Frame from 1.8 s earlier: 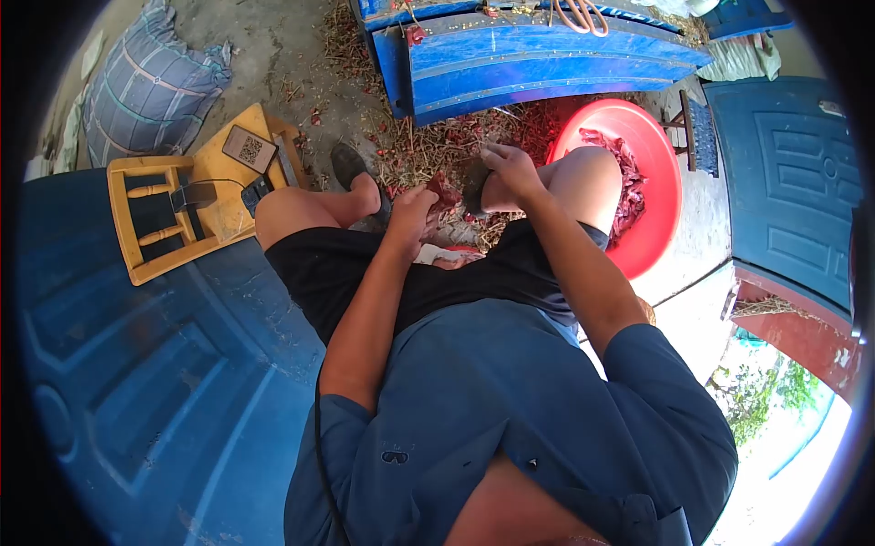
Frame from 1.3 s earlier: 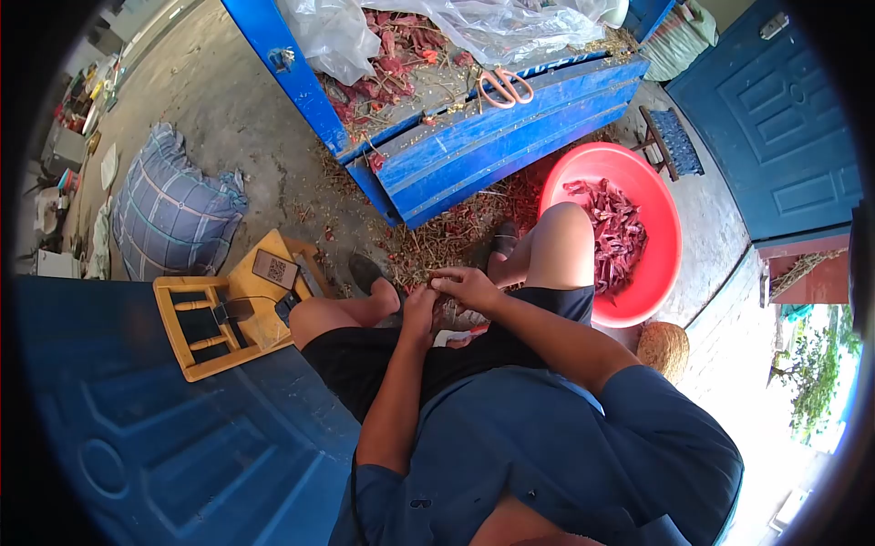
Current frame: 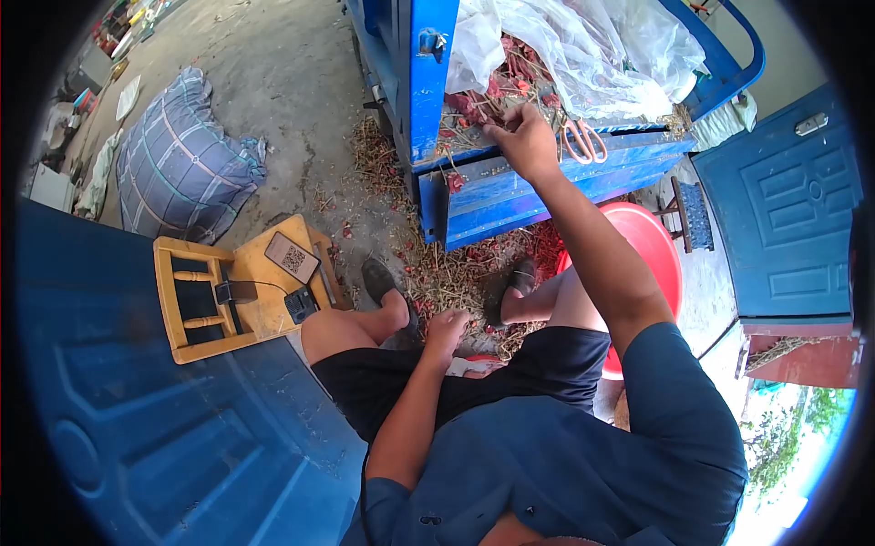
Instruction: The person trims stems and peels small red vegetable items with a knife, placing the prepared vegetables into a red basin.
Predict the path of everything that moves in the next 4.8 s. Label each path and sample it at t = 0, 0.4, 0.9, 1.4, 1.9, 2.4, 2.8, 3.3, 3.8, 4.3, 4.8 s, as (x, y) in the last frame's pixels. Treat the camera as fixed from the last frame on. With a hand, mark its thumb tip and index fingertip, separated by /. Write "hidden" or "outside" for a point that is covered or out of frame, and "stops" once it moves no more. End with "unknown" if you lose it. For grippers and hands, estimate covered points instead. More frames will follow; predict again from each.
dried red chili pepper: hidden (461, 105) (499, 87) (502, 354) (460, 361) (465, 349) (468, 342) (465, 343) (478, 323) (493, 317) (467, 322)
left hand: (468, 315)/(469, 320) (477, 318)/(479, 322) (477, 319)/(476, 324) (478, 324)/(479, 327) (456, 326)/(465, 328) (467, 328)/(476, 333) (466, 317)/(473, 323) (467, 319)/(471, 323) (478, 315)/(484, 318) (490, 315)/(499, 321) (464, 319)/(472, 323)
right hand: (490, 129)/(511, 119) (471, 120)/(476, 106) (511, 92)/(509, 98) (517, 345)/(509, 340) (470, 356)/(468, 346) (474, 328)/(480, 329) (479, 315)/(487, 317) (474, 312)/(471, 311) (486, 300)/(486, 305) (504, 297)/(500, 301) (503, 296)/(503, 287)

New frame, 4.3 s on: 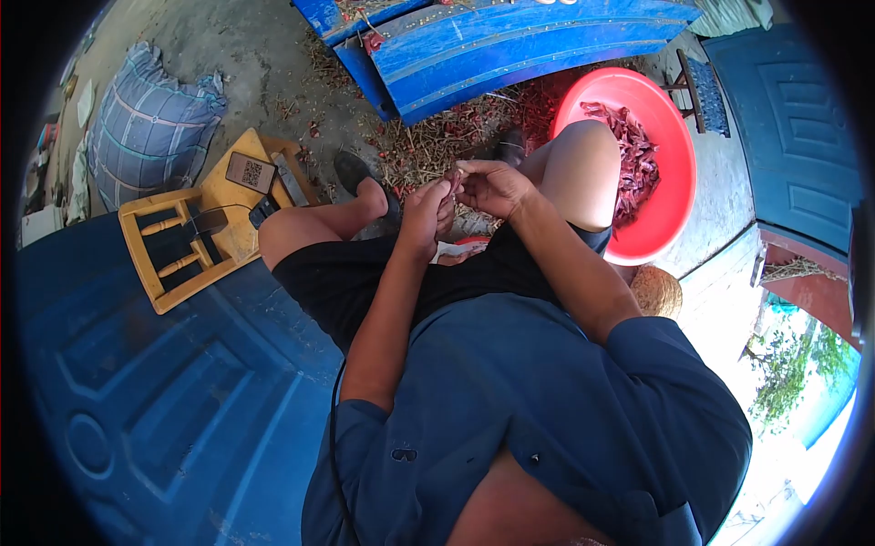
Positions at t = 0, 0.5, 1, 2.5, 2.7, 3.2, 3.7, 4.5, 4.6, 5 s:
dried red chili pepper: (450, 188) (423, 198) (516, 109) hidden hidden hidden hidden hidden hidden hidden
left hand: (444, 186)/(457, 191) (418, 194)/(428, 198) (435, 198)/(443, 196) (445, 203)/(458, 209) (423, 192)/(446, 205) (444, 206)/(455, 217) (446, 211)/(452, 217) (451, 201)/(457, 197) (435, 202)/(440, 199) (439, 210)/(443, 207)
right hand: (462, 164)/(458, 169) (466, 164)/(470, 154) (547, 109)/(546, 101) (449, 249)/(441, 237) (448, 249)/(440, 237) (451, 221)/(448, 216) (446, 207)/(443, 209) (468, 174)/(473, 172) (485, 161)/(488, 157) (455, 209)/(442, 188)

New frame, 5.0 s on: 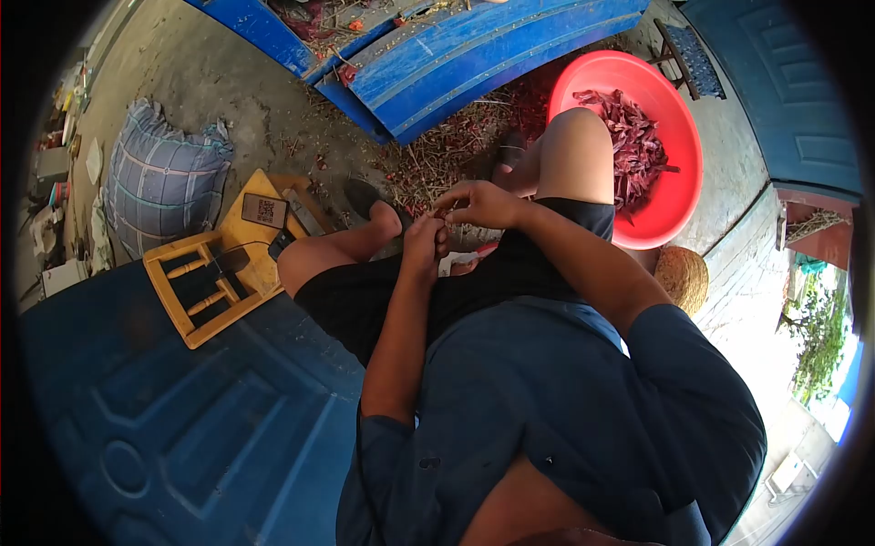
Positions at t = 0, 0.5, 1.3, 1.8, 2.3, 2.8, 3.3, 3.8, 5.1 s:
dried red chili pepper: (443, 225) (457, 195) hidden hidden hidden hidden hidden hidden hidden
dried red chili pepper: hidden hidden outside (474, 124) (456, 191) (444, 236) (449, 230) (448, 212) (579, 87)
left hand: (441, 221)/(444, 217) (456, 223)/(461, 216) (425, 221)/(429, 215) (447, 215)/(452, 210) (423, 222)/(435, 220) (441, 216)/(451, 221) (446, 216)/(454, 219) (445, 215)/(448, 215) (434, 215)/(437, 210)
right hand: (454, 217)/(439, 199) (478, 182)/(478, 177) outside (496, 122)/(492, 119) (439, 256)/(432, 249) (448, 214)/(446, 208) (446, 202)/(447, 212) (450, 192)/(455, 205) (603, 87)/(605, 79)

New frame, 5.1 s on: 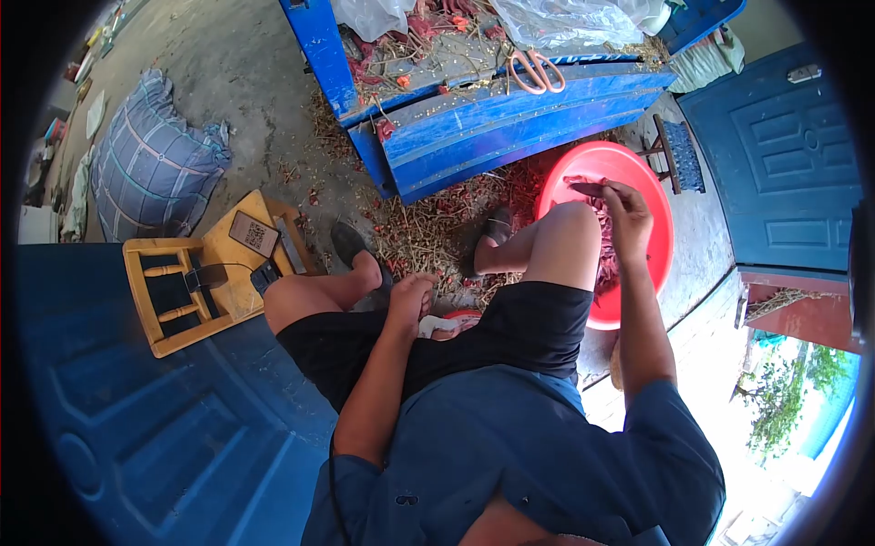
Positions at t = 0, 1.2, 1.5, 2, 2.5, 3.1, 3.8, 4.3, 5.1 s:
dried red chili pepper: hidden (455, 29) (493, 44) (445, 312) (437, 308) (428, 303) (437, 288) (436, 273) (424, 265)
left hand: (430, 282)/(434, 278) (427, 276)/(433, 274) (426, 279)/(431, 277) (435, 281)/(442, 279) (407, 282)/(417, 279) (426, 287)/(431, 292) (436, 281)/(437, 281) (436, 279)/(437, 279) (420, 276)/(420, 275)
right hand: (608, 192)/(610, 185) (456, 41)/(464, 37) (478, 28)/(476, 38) (454, 312)/(451, 309) (420, 323)/(415, 315) (428, 284)/(435, 285) (437, 266)/(440, 276) (438, 259)/(442, 269) (430, 271)/(423, 249)

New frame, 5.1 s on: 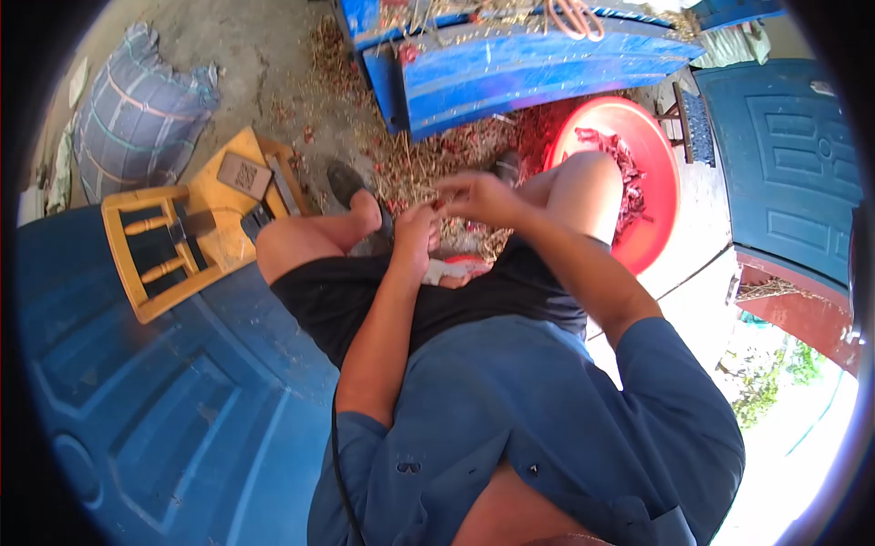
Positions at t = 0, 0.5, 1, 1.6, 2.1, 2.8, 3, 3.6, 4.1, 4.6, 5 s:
dried red chili pepper: hidden hidden outside outside outside (437, 256) (430, 257) (444, 249) (448, 254) (452, 266) (453, 246)
left hand: (434, 218)/(434, 217) (453, 221)/(459, 216) (428, 225)/(433, 223) (440, 221)/(448, 219) (432, 224)/(439, 223) (439, 223)/(448, 224) (422, 222)/(433, 220) (444, 231)/(449, 235) (447, 233)/(452, 241) (456, 259)/(464, 247) (445, 246)/(452, 238)
right hand: (447, 213)/(438, 189) (659, 158)/(664, 148) outside outside outside (453, 258)/(445, 250) (443, 263)/(437, 253) (448, 231)/(453, 236) (455, 239)/(454, 241) (456, 252)/(462, 262) (460, 230)/(453, 234)

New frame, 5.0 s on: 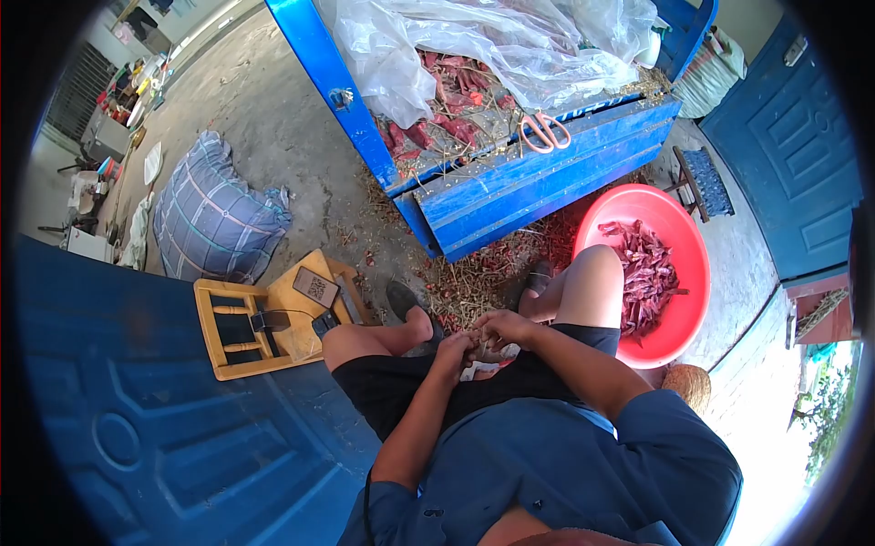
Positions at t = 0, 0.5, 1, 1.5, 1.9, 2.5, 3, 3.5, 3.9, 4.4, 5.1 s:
dried red chili pepper: (477, 343) (464, 344) (472, 344) (471, 341) (473, 350) (474, 353) (475, 358) (473, 346) (472, 342) (483, 321) (489, 322)
left hand: (471, 343)/(478, 337) (461, 330)/(467, 330) (472, 339)/(475, 339) (470, 331)/(473, 329) (474, 344)/(477, 341) (475, 349)/(479, 343) (476, 354)/(485, 343) (467, 336)/(474, 331) (469, 330)/(475, 330) (480, 310)/(485, 310) (490, 319)/(497, 320)
right hand: (480, 328)/(477, 333) (467, 332)/(467, 327) (472, 332)/(471, 325) (471, 323)/(474, 323) (476, 334)/(483, 334) (476, 355)/(475, 352) (481, 356)/(481, 358) (475, 338)/(476, 332) (475, 325)/(477, 324) (485, 297)/(483, 306) (492, 306)/(496, 304)

